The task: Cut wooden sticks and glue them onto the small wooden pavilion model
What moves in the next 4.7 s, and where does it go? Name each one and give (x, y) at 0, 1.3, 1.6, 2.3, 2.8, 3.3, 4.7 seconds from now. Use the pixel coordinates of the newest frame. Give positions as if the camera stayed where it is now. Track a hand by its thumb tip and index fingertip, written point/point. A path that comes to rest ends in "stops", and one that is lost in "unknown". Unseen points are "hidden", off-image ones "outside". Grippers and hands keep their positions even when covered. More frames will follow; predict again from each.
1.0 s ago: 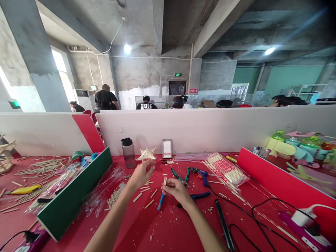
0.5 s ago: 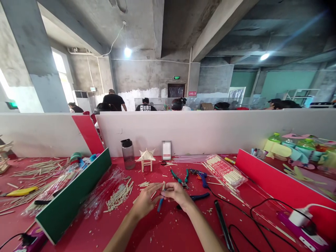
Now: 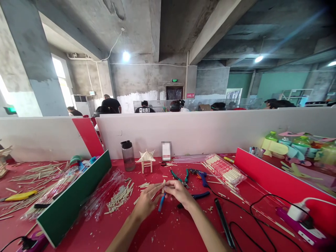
short wooden stick piece: (164, 185) (164, 186) (164, 188) (162, 189) (162, 191) (159, 190) (155, 188)
dark blue-handled cutting pliers: (194, 198) (194, 198) (194, 198) (194, 198) (194, 198) (194, 198) (171, 183)
left hand: (162, 194)/(165, 184) (166, 193)/(165, 195) (166, 194)/(165, 196) (166, 194)/(166, 193) (166, 194)/(165, 195) (164, 193)/(160, 197) (157, 193)/(157, 194)
right hand: (163, 187)/(162, 190) (163, 186)/(162, 188) (164, 186)/(164, 185) (161, 186)/(162, 187) (161, 188)/(161, 189) (164, 187)/(165, 189) (172, 185)/(168, 182)

